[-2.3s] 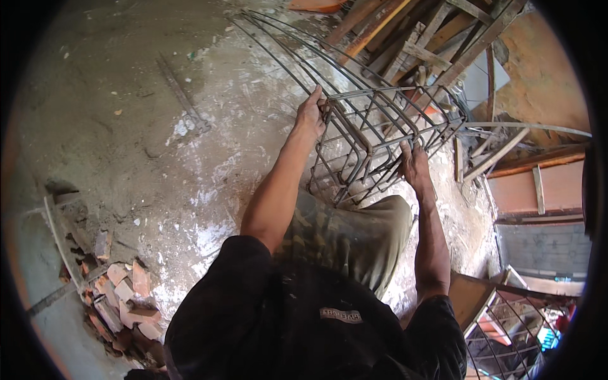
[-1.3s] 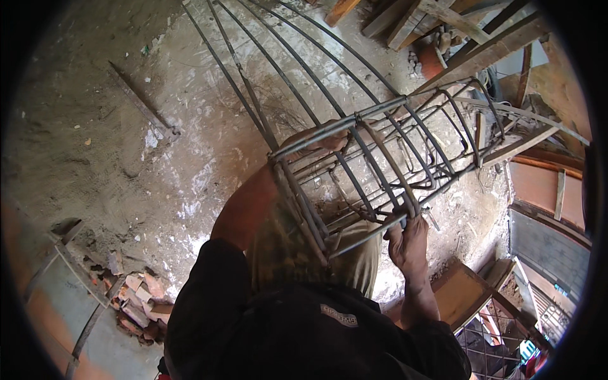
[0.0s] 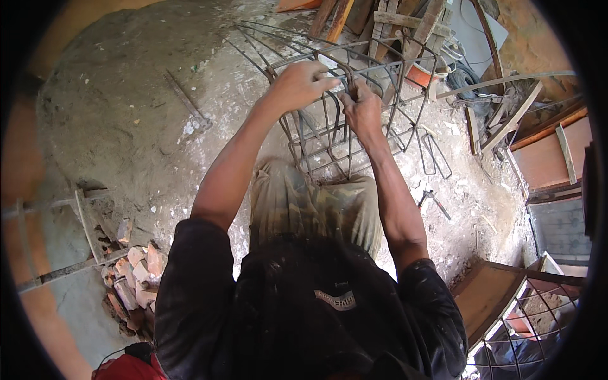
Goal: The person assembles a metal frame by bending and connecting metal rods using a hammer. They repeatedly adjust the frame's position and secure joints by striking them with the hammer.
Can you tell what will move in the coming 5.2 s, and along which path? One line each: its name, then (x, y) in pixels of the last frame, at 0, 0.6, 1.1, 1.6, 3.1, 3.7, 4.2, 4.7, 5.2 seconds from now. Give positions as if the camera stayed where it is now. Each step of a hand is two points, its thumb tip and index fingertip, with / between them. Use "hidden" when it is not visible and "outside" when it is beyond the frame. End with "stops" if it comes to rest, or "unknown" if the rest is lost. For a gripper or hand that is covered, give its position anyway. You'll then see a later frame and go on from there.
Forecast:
rebar cage frame: (347, 109) (348, 111) (347, 107) (347, 101) (332, 104) (342, 99) stops
thin tie wire: hidden hidden hidden hidden hidden hidden (409, 182) (389, 199) (396, 232)
left hand: (336, 85)/(325, 73) (346, 89)/(332, 78) (339, 80)/(337, 73) (335, 82)/(335, 78) (229, 226)/(223, 227) (287, 158)/(285, 155) (260, 143)/(260, 143) (363, 169)/(361, 162) (438, 176)/(439, 125)
right hand: (345, 94)/(352, 94) (346, 92)/(348, 91) (348, 94)/(350, 88) (357, 107)/(356, 95) (373, 107)/(376, 105) (398, 270)/(401, 276) (402, 180)/(408, 188) (388, 205)/(387, 202) (399, 233)/(392, 234)

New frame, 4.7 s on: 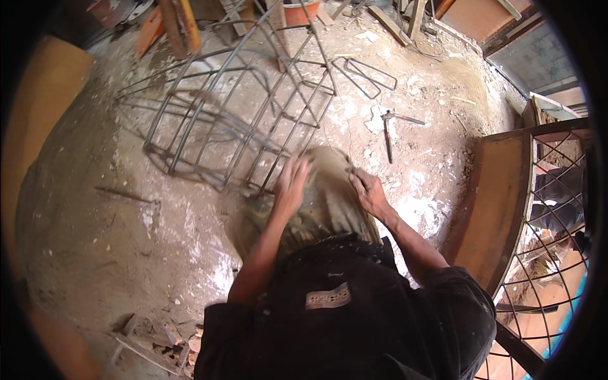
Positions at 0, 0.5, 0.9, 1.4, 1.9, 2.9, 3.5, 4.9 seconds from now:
thin tie wire: (351, 169) (378, 195) (366, 174) (368, 182) (370, 188) (385, 159) (348, 225) (367, 216)
left hand: (303, 165)/(298, 154) (351, 234)/(308, 158) unknown
right hand: (353, 176)/(350, 172) (382, 194)/(376, 198) (370, 174)/(367, 185) (379, 194)/(379, 203) (372, 191)/(373, 200) (390, 166)/(383, 164) (349, 226)/(354, 230) (372, 220)/(368, 216)

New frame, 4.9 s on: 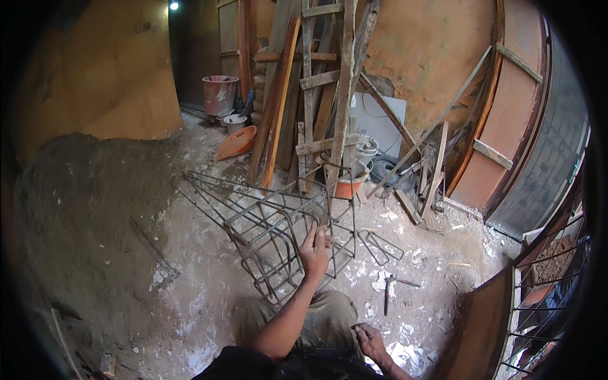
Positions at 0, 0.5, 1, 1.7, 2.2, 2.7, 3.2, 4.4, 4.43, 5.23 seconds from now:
thin tie wire: (353, 327) (388, 346) hidden hidden hidden hidden hidden hidden hidden hidden
left hand: (321, 232)/(316, 221) (303, 236)/(314, 231) (276, 232)/(288, 226) (255, 242)/(265, 234) (278, 243)/(284, 238) (285, 261)/(284, 253) (271, 250)/(281, 254) (282, 266)/(282, 260) (280, 266)/(279, 259) (293, 282)/(295, 275)
right hand: (357, 329)/(354, 329) (392, 344)/(389, 345) (391, 357)/(388, 364) (406, 362)/(406, 366) (411, 344)/(414, 340) (300, 293)/(296, 295) (298, 293)/(294, 290) (307, 298)/(299, 291) (307, 299)/(299, 292) (314, 300)/(311, 302)

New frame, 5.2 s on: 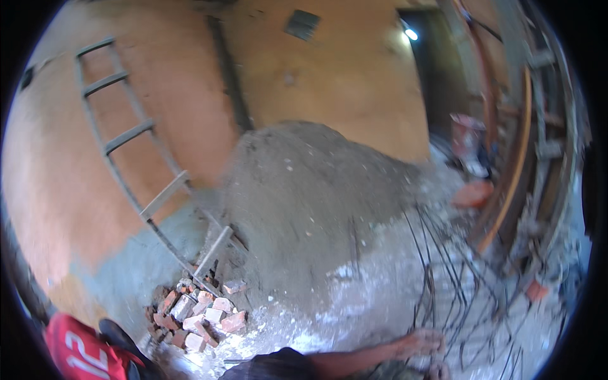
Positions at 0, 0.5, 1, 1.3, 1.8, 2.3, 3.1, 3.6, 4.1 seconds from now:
rebar cage frame: (465, 309) (465, 309) (465, 309) (472, 303) (471, 309) (472, 306) (474, 300) (472, 296) (473, 294)
thin tie wire: hidden (428, 363) (446, 362) (447, 364) (449, 369) (451, 366) (438, 348) (442, 345) (444, 343)
left hand: (438, 342)/(445, 339) (431, 343)/(434, 346) (455, 330)/(458, 323) (462, 277)/(459, 275) (461, 283)/(456, 288) (460, 281)/(451, 281) (460, 283)/(451, 283) (463, 275)/(463, 277) (465, 281)/(468, 282)
right hand: (434, 369)/(431, 369) (430, 370)/(430, 366) (459, 362)/(454, 361) (456, 367)/(454, 365) (458, 372)/(455, 371) (462, 364)/(458, 363) (446, 346)/(444, 345) (455, 337)/(451, 337) (452, 342)/(456, 331)

